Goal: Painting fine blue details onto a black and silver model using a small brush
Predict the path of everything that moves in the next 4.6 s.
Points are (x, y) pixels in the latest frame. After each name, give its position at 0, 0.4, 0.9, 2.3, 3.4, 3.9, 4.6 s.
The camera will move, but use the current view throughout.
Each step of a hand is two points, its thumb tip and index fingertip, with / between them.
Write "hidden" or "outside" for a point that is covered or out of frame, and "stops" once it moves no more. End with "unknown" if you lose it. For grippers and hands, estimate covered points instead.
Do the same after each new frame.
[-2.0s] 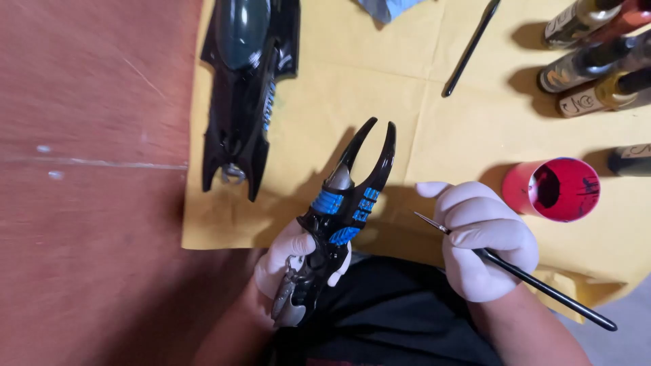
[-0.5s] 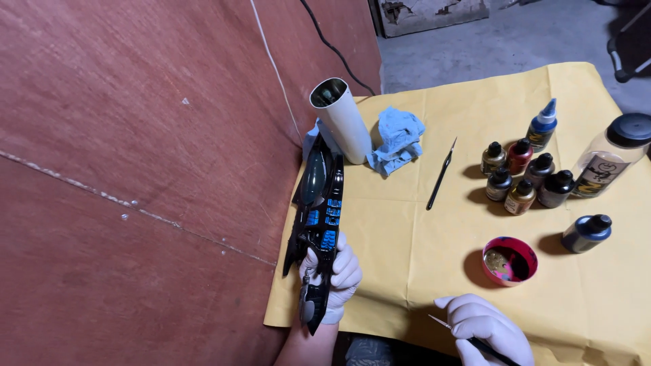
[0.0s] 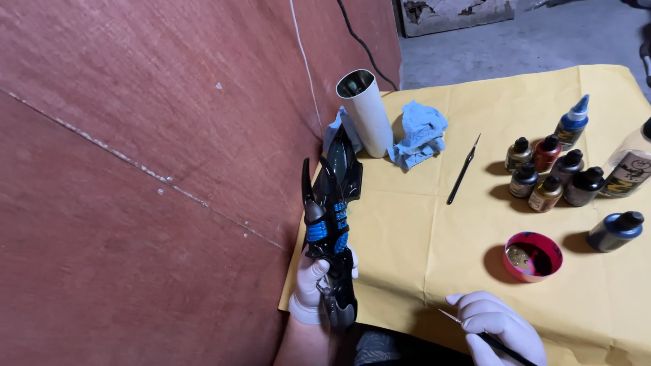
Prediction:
black and silver pronged model with blue details: (331, 247) (327, 251) (325, 254) (343, 253) (378, 240) (376, 237) (374, 236)
long black fine-tipped paintbrush: (495, 344) (491, 350) (490, 354) (492, 336) (462, 285) stops
left hand: (326, 261)/(339, 231) (328, 268)/(335, 242) (334, 274)/(341, 247) (342, 270)/(361, 247) (369, 234)/(389, 241) (366, 230)/(385, 239) (365, 230)/(385, 239)
right hand: (467, 332)/(469, 335) (463, 340)/(462, 337) (458, 344)/(454, 338) (454, 319)/(452, 315) (436, 280)/(438, 280) stops

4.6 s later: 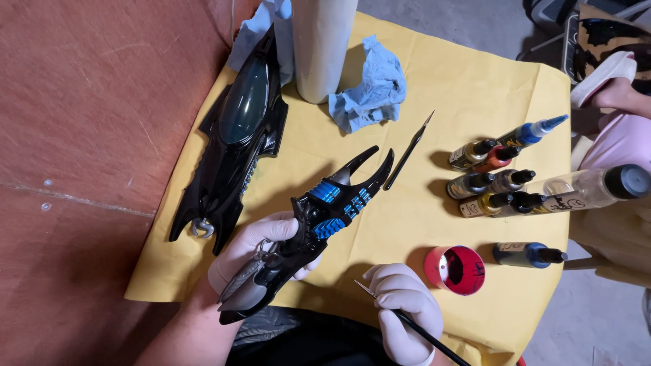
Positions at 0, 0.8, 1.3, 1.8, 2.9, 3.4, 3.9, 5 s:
black and silver pronged model with blue details: (307, 233) (308, 234) (307, 233) (307, 234) (316, 238) (328, 248) (321, 244) outside
long black fine-tipped paintbrush: (413, 324) (413, 324) (412, 324) (411, 324) (420, 330) outside (387, 320) (463, 346)
left hand: (296, 224)/(320, 237) (295, 228)/(318, 239) (295, 228)/(320, 240) (294, 228)/(319, 240) (305, 238)/(322, 238) (330, 263)/(330, 233) (337, 261)/(321, 218) (348, 347)/(327, 344)
right hand: (384, 310)/(381, 305) (385, 311)/(381, 304) (385, 310)/(381, 303) (384, 310)/(381, 304) (391, 313)/(387, 308) (432, 358)/(425, 330) (336, 324)/(375, 271) outside/(386, 329)

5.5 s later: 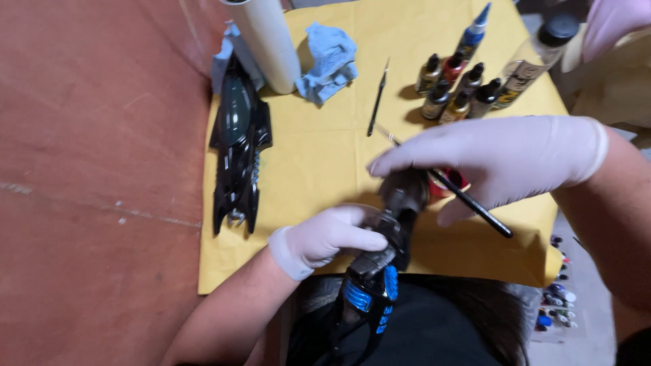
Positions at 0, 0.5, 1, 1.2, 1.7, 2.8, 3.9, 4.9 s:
black and silver pronged model with blue details: (380, 262) (348, 197) (341, 191) (343, 188) (346, 181) (324, 179) (350, 174) (351, 175)
long black fine-tipped paintbrush: (448, 184) (582, 197) (510, 183) (497, 179) (494, 177) (437, 188) (457, 188) (459, 198)
left hand: (384, 245)/(398, 240) (342, 177)/(355, 170) (337, 173)/(350, 173) (337, 170)/(352, 174) (341, 160)/(359, 167) (319, 165)/(330, 170) (353, 155)/(353, 150) (353, 157)/(351, 151)
right hand: (450, 225)/(377, 173) (530, 186)/(533, 166) (472, 175)/(476, 167) (467, 170)/(469, 163) (466, 172)/(466, 163) (396, 192)/(400, 187) (399, 197)/(409, 188) (403, 204)/(411, 197)

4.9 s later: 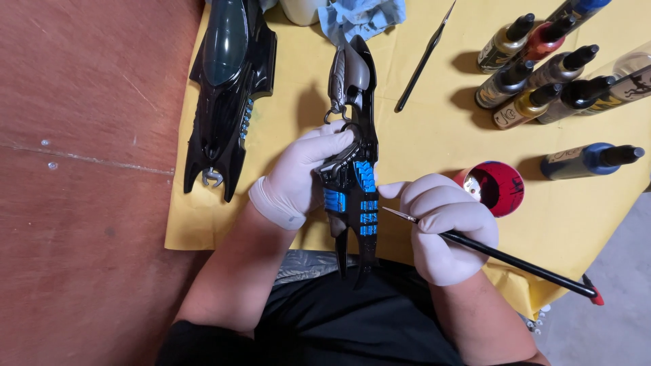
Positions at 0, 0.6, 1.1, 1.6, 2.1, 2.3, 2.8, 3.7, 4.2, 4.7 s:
long black fine-tipped paintbrush: (488, 251) (477, 265) (476, 259) stops
right hand: (410, 236)/(424, 226) (404, 236)/(414, 234) (405, 231)/(417, 227) (406, 225)/(418, 223) stops

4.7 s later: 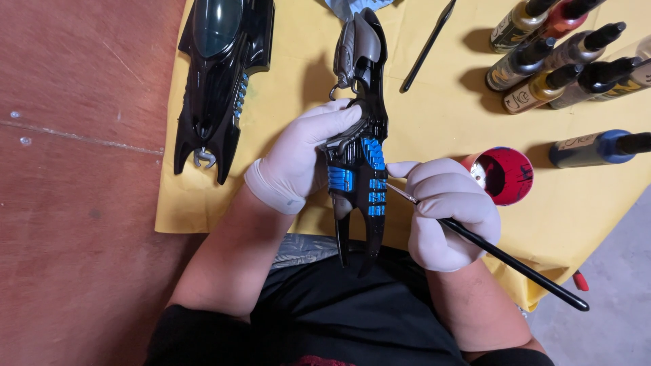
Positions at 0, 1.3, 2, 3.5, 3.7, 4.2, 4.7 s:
long black fine-tipped paintbrush: (487, 246) (493, 246) (494, 247) (498, 230) stops

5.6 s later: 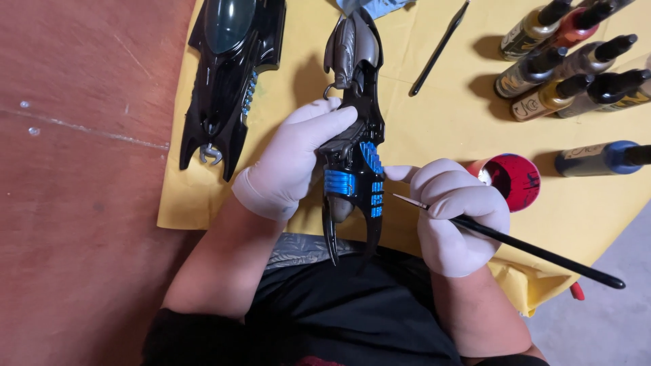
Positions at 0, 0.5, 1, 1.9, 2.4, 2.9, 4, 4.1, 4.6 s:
black and silver pronged model with blue details: (355, 140) (352, 136) (351, 139) (333, 144) (342, 145) (348, 142) stops
long black fine-tipped paintbrush: (509, 240) (495, 239) (494, 238) (569, 229) (554, 218) (508, 242) (491, 247) (489, 247) (485, 246)
left hand: (359, 112)/(350, 103) (354, 111)/(348, 98) (350, 112)/(347, 103) (337, 131)/(317, 127) (344, 119)/(344, 128) (344, 112)/(353, 100) (363, 109)/(361, 104) stops
right hand: (421, 220)/(435, 213) (412, 210)/(427, 209) (409, 215)/(422, 209) (512, 198)/(524, 187) (498, 196)/(507, 184) (451, 238)/(460, 226) (400, 233)/(413, 225) (399, 232)/(413, 222) (394, 227)/(404, 215)

